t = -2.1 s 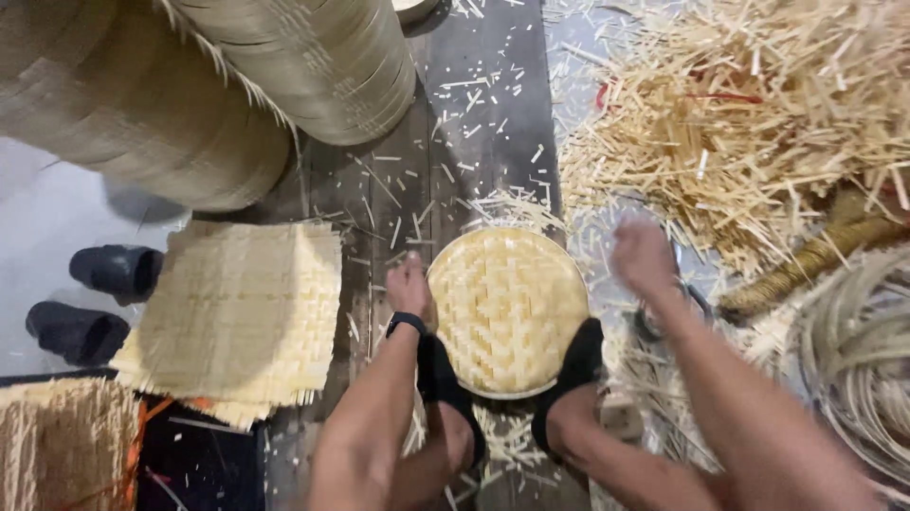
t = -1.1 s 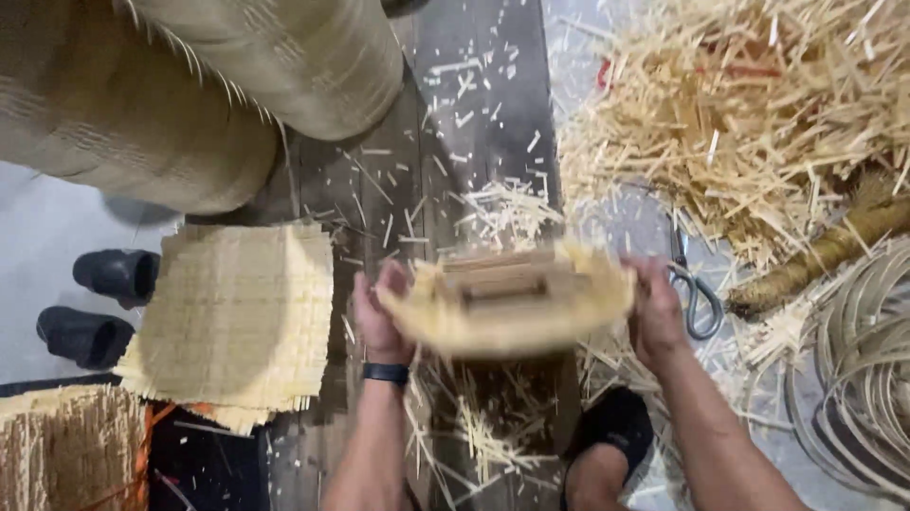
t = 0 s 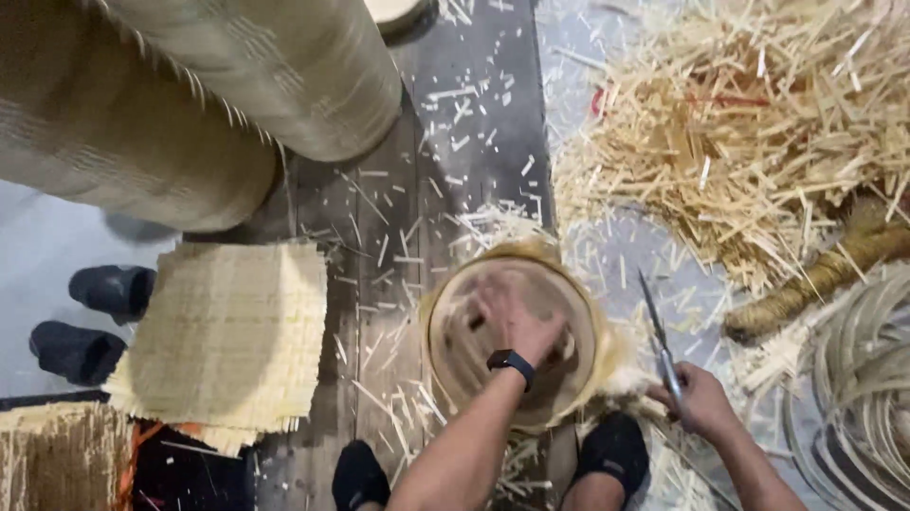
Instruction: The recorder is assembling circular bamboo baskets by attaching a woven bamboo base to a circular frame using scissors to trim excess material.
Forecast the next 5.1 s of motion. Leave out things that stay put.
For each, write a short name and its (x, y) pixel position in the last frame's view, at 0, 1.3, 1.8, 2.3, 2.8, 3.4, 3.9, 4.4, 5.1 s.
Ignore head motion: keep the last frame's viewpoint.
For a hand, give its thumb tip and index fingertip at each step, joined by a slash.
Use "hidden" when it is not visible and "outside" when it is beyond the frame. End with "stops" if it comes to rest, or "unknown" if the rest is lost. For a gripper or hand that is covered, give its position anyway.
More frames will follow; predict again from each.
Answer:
round woven bamboo basket: (513, 341) (506, 352) (508, 351) (513, 342) (514, 343) (503, 349) (499, 355) (499, 351) (506, 353)
round wooden mold: (513, 341) (503, 351) (506, 349) (512, 341) (513, 343) (503, 350) (499, 355) (498, 350) (506, 353)
large metal scissors: (665, 362) (635, 331) (628, 309) (617, 301) (597, 287) (618, 297) (597, 300) (595, 300) (578, 289)
left hand: (554, 304)/(485, 269) (548, 380)/(544, 311) (531, 401)/(559, 344) (573, 344)/(516, 313) (572, 381)/(532, 322) (541, 413)/(530, 340) (512, 422)/(527, 359) (549, 360)/(499, 298) (533, 413)/(536, 328)
right hand: (648, 395)/(662, 384) (633, 332)/(647, 325) (621, 334)/(650, 316) (615, 323)/(644, 309) (602, 312)/(632, 296) (620, 314)/(640, 309) (616, 310)/(629, 299) (602, 309)/(621, 296) (593, 315)/(622, 301)

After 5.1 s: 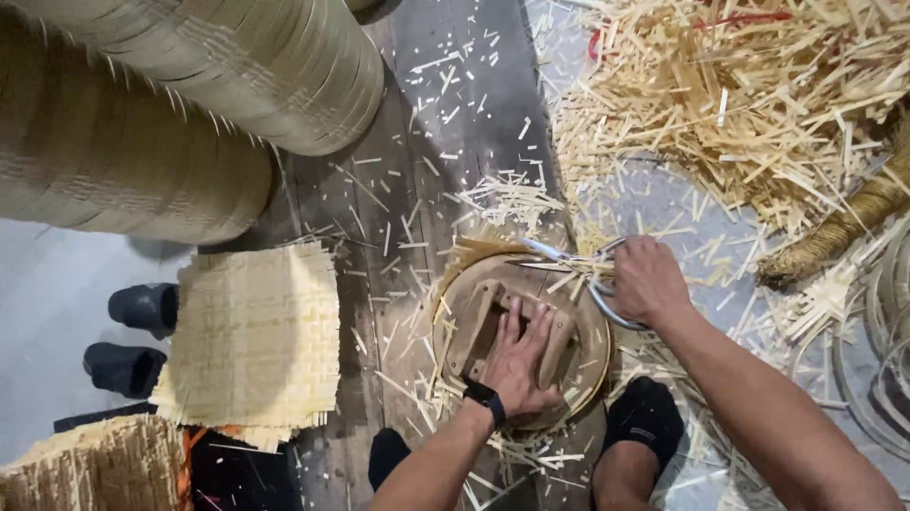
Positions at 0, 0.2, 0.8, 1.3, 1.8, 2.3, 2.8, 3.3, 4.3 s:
round woven bamboo basket: (520, 341) (514, 339) (518, 340) (524, 337) (528, 341) (530, 347) (538, 355) (526, 345) (515, 334)
round wooden mold: (520, 341) (514, 339) (518, 342) (524, 339) (527, 343) (525, 351) (528, 365) (519, 348) (523, 328)
large metal scissors: (586, 267) (622, 277) (613, 280) (593, 263) (591, 266) (693, 250) (699, 263) stops
left hand: (555, 399)/(547, 313) (550, 386)/(535, 317) (582, 352)/(521, 304) (576, 385)/(532, 315) (558, 409)/(545, 330) (540, 390)/(545, 334) (552, 272)/(540, 274) (451, 293)/(444, 299) (481, 400)/(476, 402)
right hand: (609, 291)/(639, 272) (645, 292)/(658, 283) (619, 285)/(648, 283) (622, 289)/(641, 268) (615, 288)/(642, 271) (676, 281)/(716, 281) (598, 331)/(604, 334) (602, 366)/(606, 367) (601, 367)/(602, 367)

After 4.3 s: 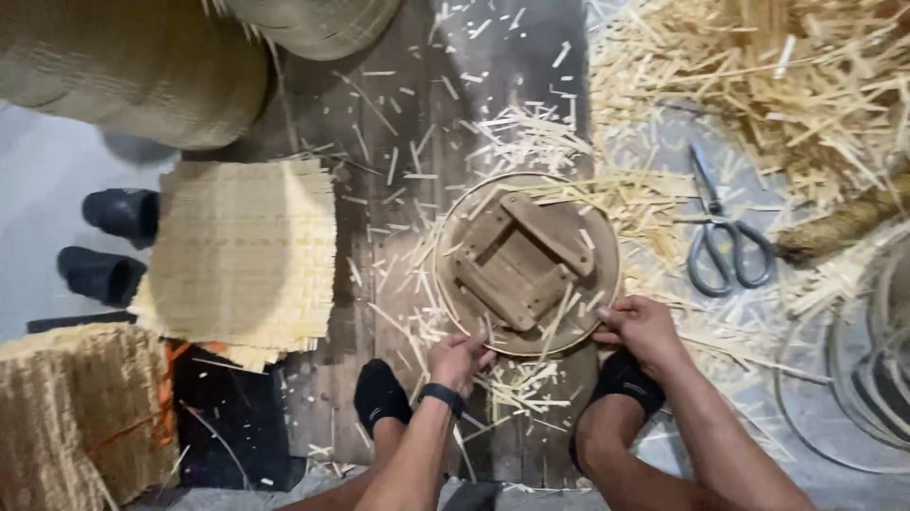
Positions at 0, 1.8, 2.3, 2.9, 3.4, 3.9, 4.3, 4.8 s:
round woven bamboo basket: (528, 264) outside outside stops
round wooden mold: (528, 264) hidden (616, 301) (531, 248) (533, 238) stops
square woven bamboo mat: (240, 253) (240, 253) (240, 253) (207, 257) (265, 226) (184, 196) (517, 252) (518, 236)
left hand: (476, 330)/(471, 331) (503, 128)/(522, 113) (453, 127)/(439, 98) (274, 265)/(273, 250) (396, 242)/(314, 213) (235, 237)/(236, 211) (458, 365)/(480, 357) (433, 252)/(421, 243)

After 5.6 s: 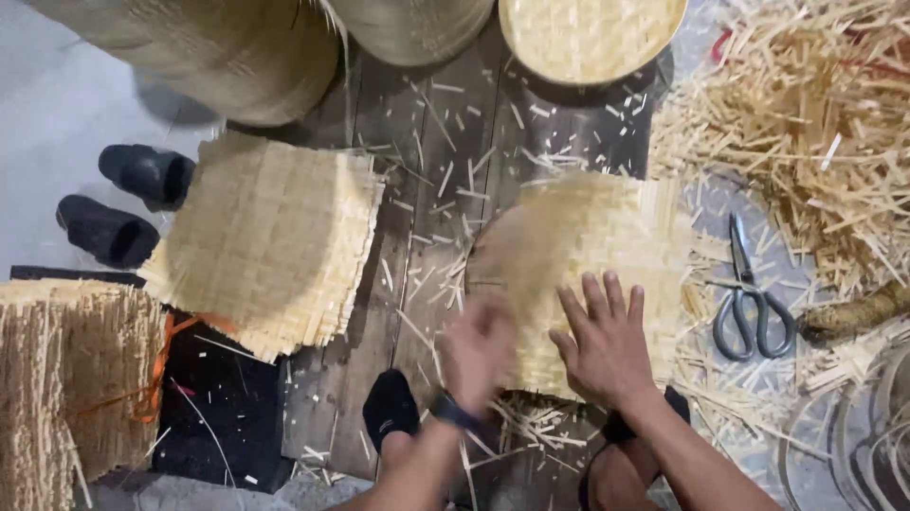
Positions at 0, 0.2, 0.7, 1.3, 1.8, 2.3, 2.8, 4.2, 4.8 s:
square woven bamboo mat: (590, 287) (565, 290) (545, 297) (554, 290) (566, 279) stops
thin bamboo hoop: hidden hidden hidden outside outside outside outside (604, 286) (563, 273)
thin bamboo hoop: hidden hidden hidden outside hidden hidden hidden (812, 286) (812, 286)
left hand: (507, 319)/(503, 314) (467, 286)/(458, 274) (547, 345)/(557, 287) (541, 363)/(552, 285) (555, 345)/(556, 255) (627, 266)/(625, 244) (630, 264)/(632, 375) (452, 235)/(471, 247) (465, 259)/(458, 246)
right hand: (557, 335)/(565, 291) (555, 334)/(565, 289) (577, 341)/(585, 293) outside outside outside (615, 373)/(693, 361) (774, 277)/(767, 233) (662, 285)/(668, 250)

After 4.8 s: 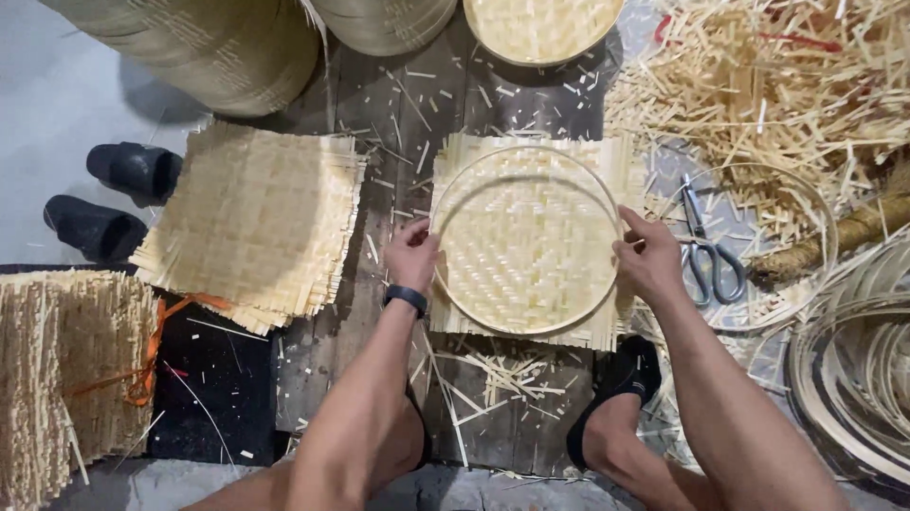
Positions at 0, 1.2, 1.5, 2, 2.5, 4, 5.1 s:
square woven bamboo mat: (532, 238) (532, 238) (532, 238) (557, 223) (542, 244) (515, 248) (530, 273)
thin bamboo hoop: (528, 240) (532, 247) (533, 249) (555, 232) (545, 246) (515, 249) (530, 271)
left hand: (434, 232)/(428, 221) (444, 247)/(440, 244) (446, 247)/(440, 241) (535, 150)/(540, 148) (530, 155)/(521, 174) (399, 221)/(405, 234) (534, 221)/(463, 229)
right hand: (617, 245)/(621, 212) (621, 244)/(629, 241) (621, 250)/(627, 249) (497, 324)/(497, 267) (558, 156)/(559, 163) (630, 266)/(634, 277) (668, 286)/(703, 271)

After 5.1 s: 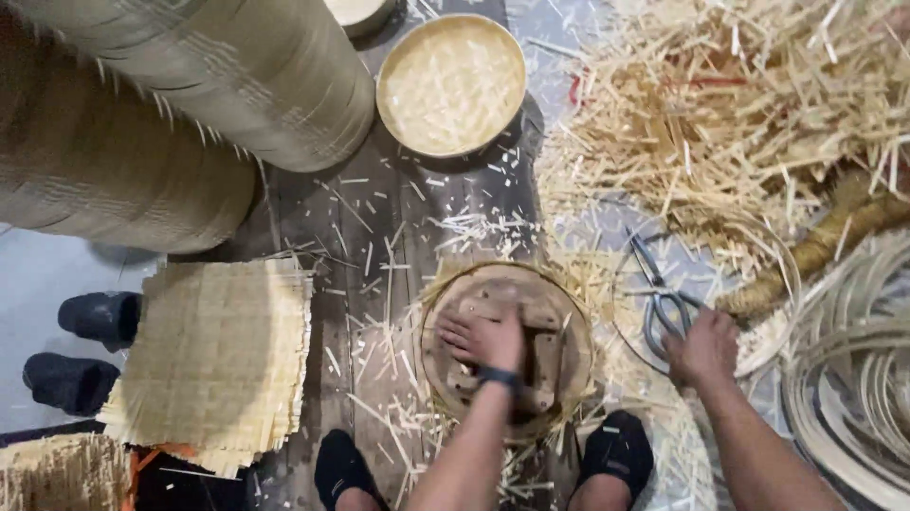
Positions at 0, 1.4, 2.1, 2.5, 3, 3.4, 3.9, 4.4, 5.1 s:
round wooden mold: (505, 349) (499, 342) (498, 361) (500, 361) (494, 361) (497, 358) (493, 364) stops
large metal scissors: (663, 294) (600, 307) (583, 302) (599, 322) (594, 327) (585, 303) (592, 310) (593, 324) (555, 294)
square woven bamboo mat: (505, 352) (499, 345) (499, 364) (500, 364) (495, 363) (497, 359) (493, 365) stops
thin bamboo hoop: (505, 349) (499, 342) (499, 361) (500, 361) (495, 362) (497, 358) (493, 364) stops
left hand: (506, 291)/(437, 307) (548, 360)/(508, 300) (538, 397)/(536, 324) (527, 412)/(547, 343) (552, 335)/(488, 321) (555, 358)/(492, 323) (546, 389)/(503, 332) (546, 396)/(503, 335) (527, 420)/(508, 345)
right hand: (666, 331)/(701, 308) (606, 335)/(624, 316) (592, 322)/(619, 307) (601, 351)/(637, 334) (599, 344)/(624, 335) (597, 327)/(617, 310) (598, 327)/(613, 303) (604, 346)/(625, 339) (568, 314)/(595, 290)

